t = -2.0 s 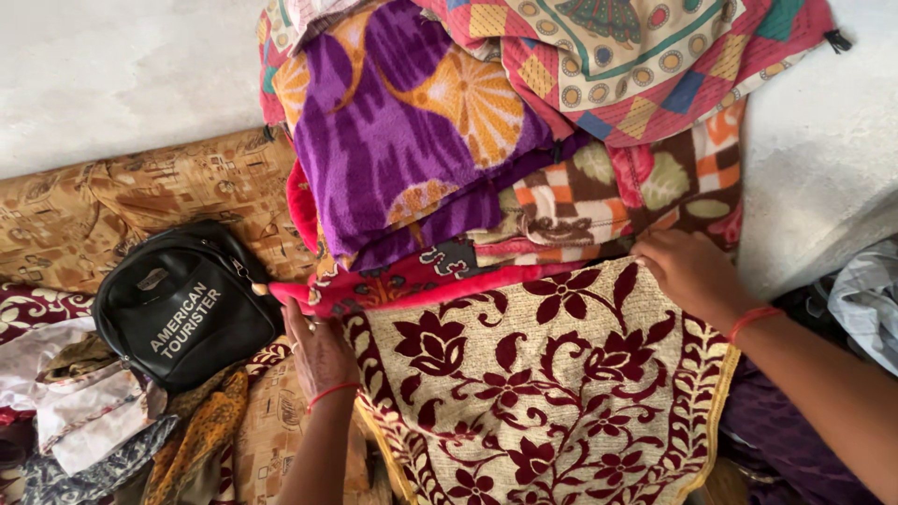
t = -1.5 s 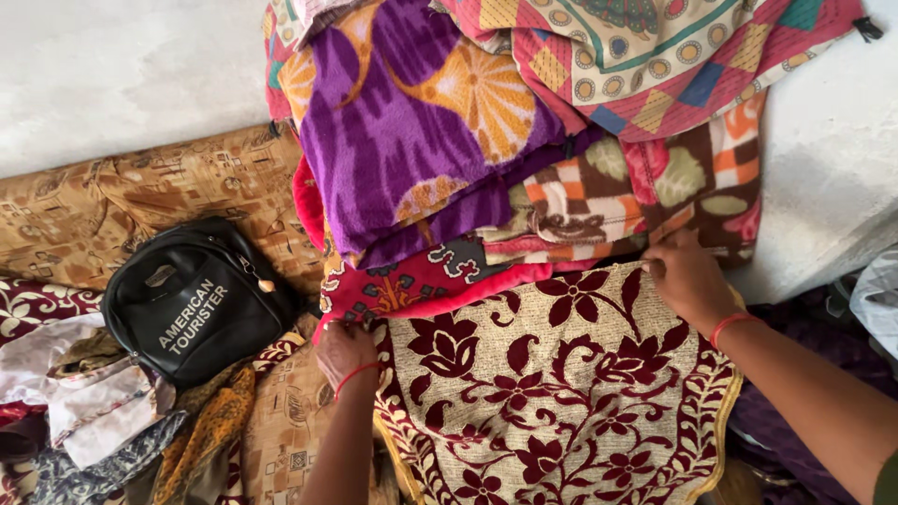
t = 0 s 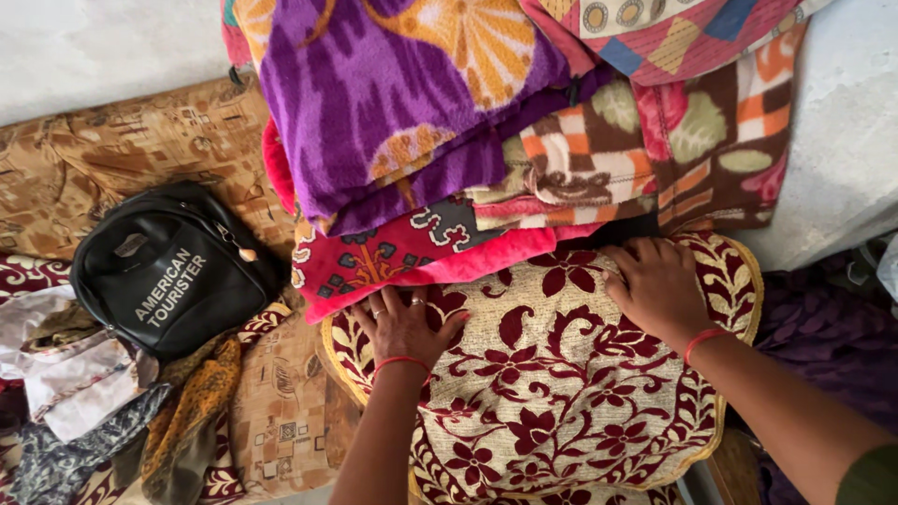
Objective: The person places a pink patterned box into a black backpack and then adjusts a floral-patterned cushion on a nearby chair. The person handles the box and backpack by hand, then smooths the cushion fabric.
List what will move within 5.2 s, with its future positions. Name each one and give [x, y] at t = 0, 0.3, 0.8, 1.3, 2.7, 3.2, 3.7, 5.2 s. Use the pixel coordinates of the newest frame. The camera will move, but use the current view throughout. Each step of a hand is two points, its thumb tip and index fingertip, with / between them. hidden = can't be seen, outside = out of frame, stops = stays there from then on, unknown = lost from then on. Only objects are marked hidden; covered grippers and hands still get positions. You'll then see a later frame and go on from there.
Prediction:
left hand: [468, 313]/[416, 279] [467, 310]/[417, 278] [457, 301]/[421, 277] [389, 329]/[370, 302] [535, 329]/[526, 313] [566, 279]/[532, 289] [556, 285]/[529, 296] [548, 294]/[526, 303]
right hand: [612, 276]/[611, 246] [617, 272]/[618, 244] [616, 269]/[618, 241] [616, 274]/[618, 245] [607, 279]/[614, 252] [609, 281]/[615, 254] [682, 253]/[678, 242] [725, 254]/[706, 250]

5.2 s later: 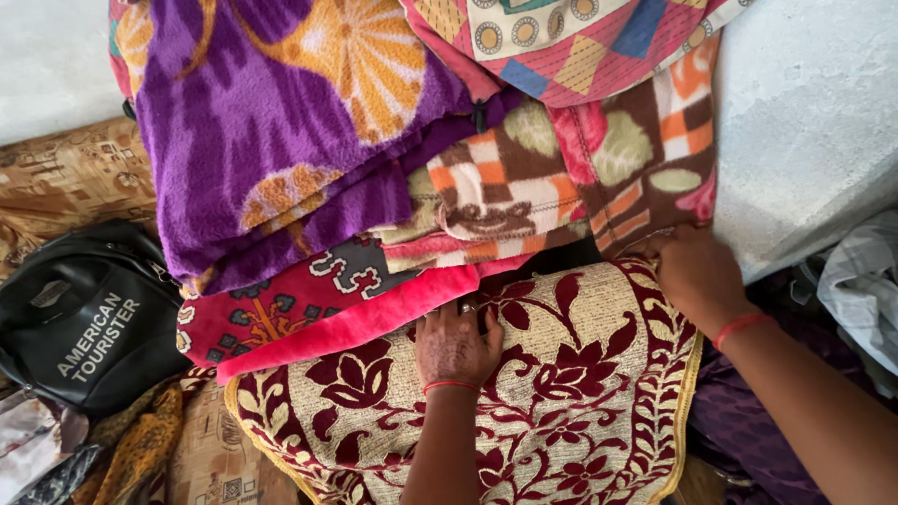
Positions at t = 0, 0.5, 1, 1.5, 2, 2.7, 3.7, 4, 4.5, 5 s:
cream and maroon floral cushion cover: [477, 400] [473, 403] [480, 398] [481, 394] [482, 398] [492, 394] [477, 390] [477, 388] stops
left hand: [489, 317]/[470, 326] [491, 316]/[471, 321] [488, 314]/[471, 320] [490, 312]/[471, 316] [491, 314]/[474, 313] [500, 318]/[481, 309] [493, 306]/[472, 302] [495, 304]/[472, 303] [479, 294]/[481, 291] [502, 288]/[484, 283]
right hand: [669, 260]/[651, 256] [551, 282]/[543, 268] [551, 275]/[540, 269] [553, 260]/[544, 257] [547, 263]/[539, 263] [578, 273]/[592, 259] [566, 266]/[578, 260] [569, 267]/[582, 263] stops

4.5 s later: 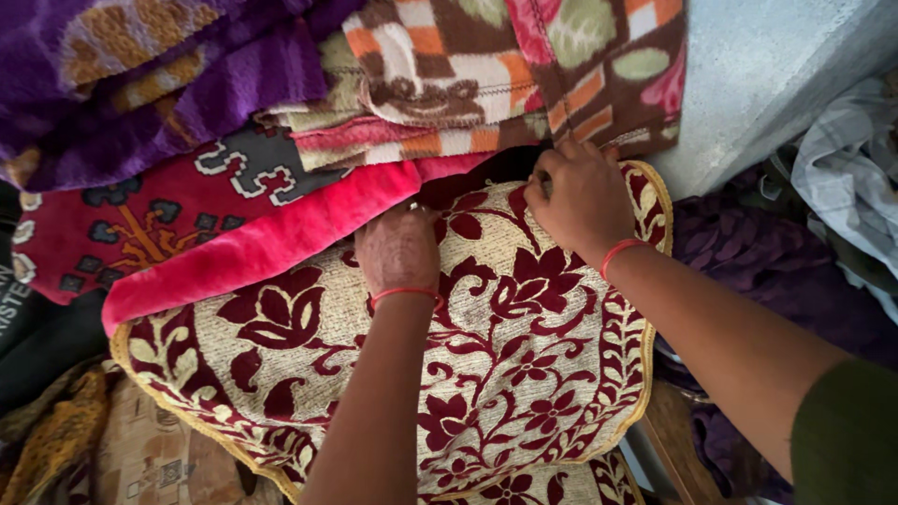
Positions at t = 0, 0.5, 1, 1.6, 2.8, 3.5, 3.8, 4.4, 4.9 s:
cream and maroon floral cushion cover: [421, 325] [424, 321] [422, 316] [425, 319] [432, 327] [432, 330] [433, 333] [432, 333] [421, 345]
left hand: [426, 221]/[430, 219] [452, 209]/[432, 206] [447, 206]/[443, 210] [494, 208]/[466, 200] [471, 222]/[452, 219] [473, 218]/[455, 220] [471, 220]/[454, 220] [479, 216]/[462, 219] [335, 278]/[321, 263]
right hand: [533, 183]/[548, 179] [538, 179]/[554, 177] [536, 174]/[550, 167] [543, 175]/[551, 176] [654, 158]/[636, 157] [609, 169]/[604, 172] [521, 199]/[527, 204] stops

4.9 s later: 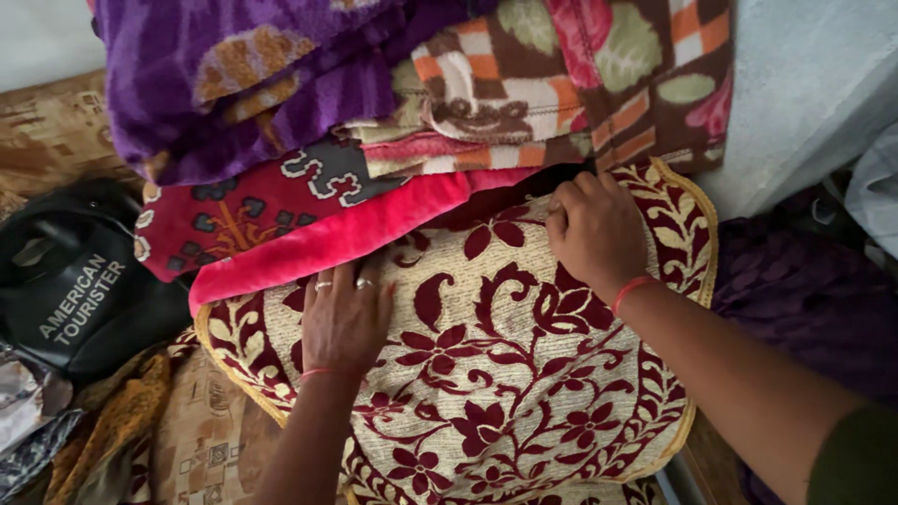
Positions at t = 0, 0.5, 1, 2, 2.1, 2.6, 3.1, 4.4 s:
cream and maroon floral cushion cover: [470, 339] [457, 332] [449, 328] [432, 322] [431, 323] [430, 325] [429, 326] [434, 320]
left hand: [396, 280]/[381, 268] [382, 273]/[365, 245] [377, 270]/[360, 239] [282, 244]/[268, 224] [285, 233]/[274, 225] [219, 281]/[185, 280] [215, 289]/[193, 312] [277, 247]/[271, 245]
right hand: [560, 208]/[565, 210] [547, 202]/[554, 198] [393, 240]/[382, 219] [388, 241]/[394, 237] [374, 248]/[380, 228] [364, 251]/[376, 222] [369, 243]/[381, 228] [363, 252]/[378, 221]

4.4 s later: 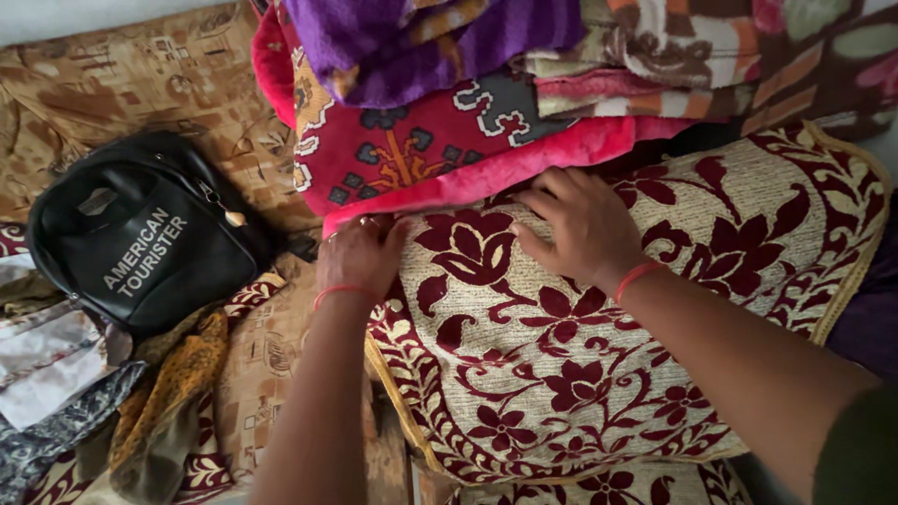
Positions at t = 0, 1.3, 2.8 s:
left hand: [406, 223]/[389, 222] [478, 213]/[452, 210] [473, 227]/[451, 225]
right hand: [514, 230]/[526, 198] [528, 226]/[533, 198] [571, 186]/[568, 187]

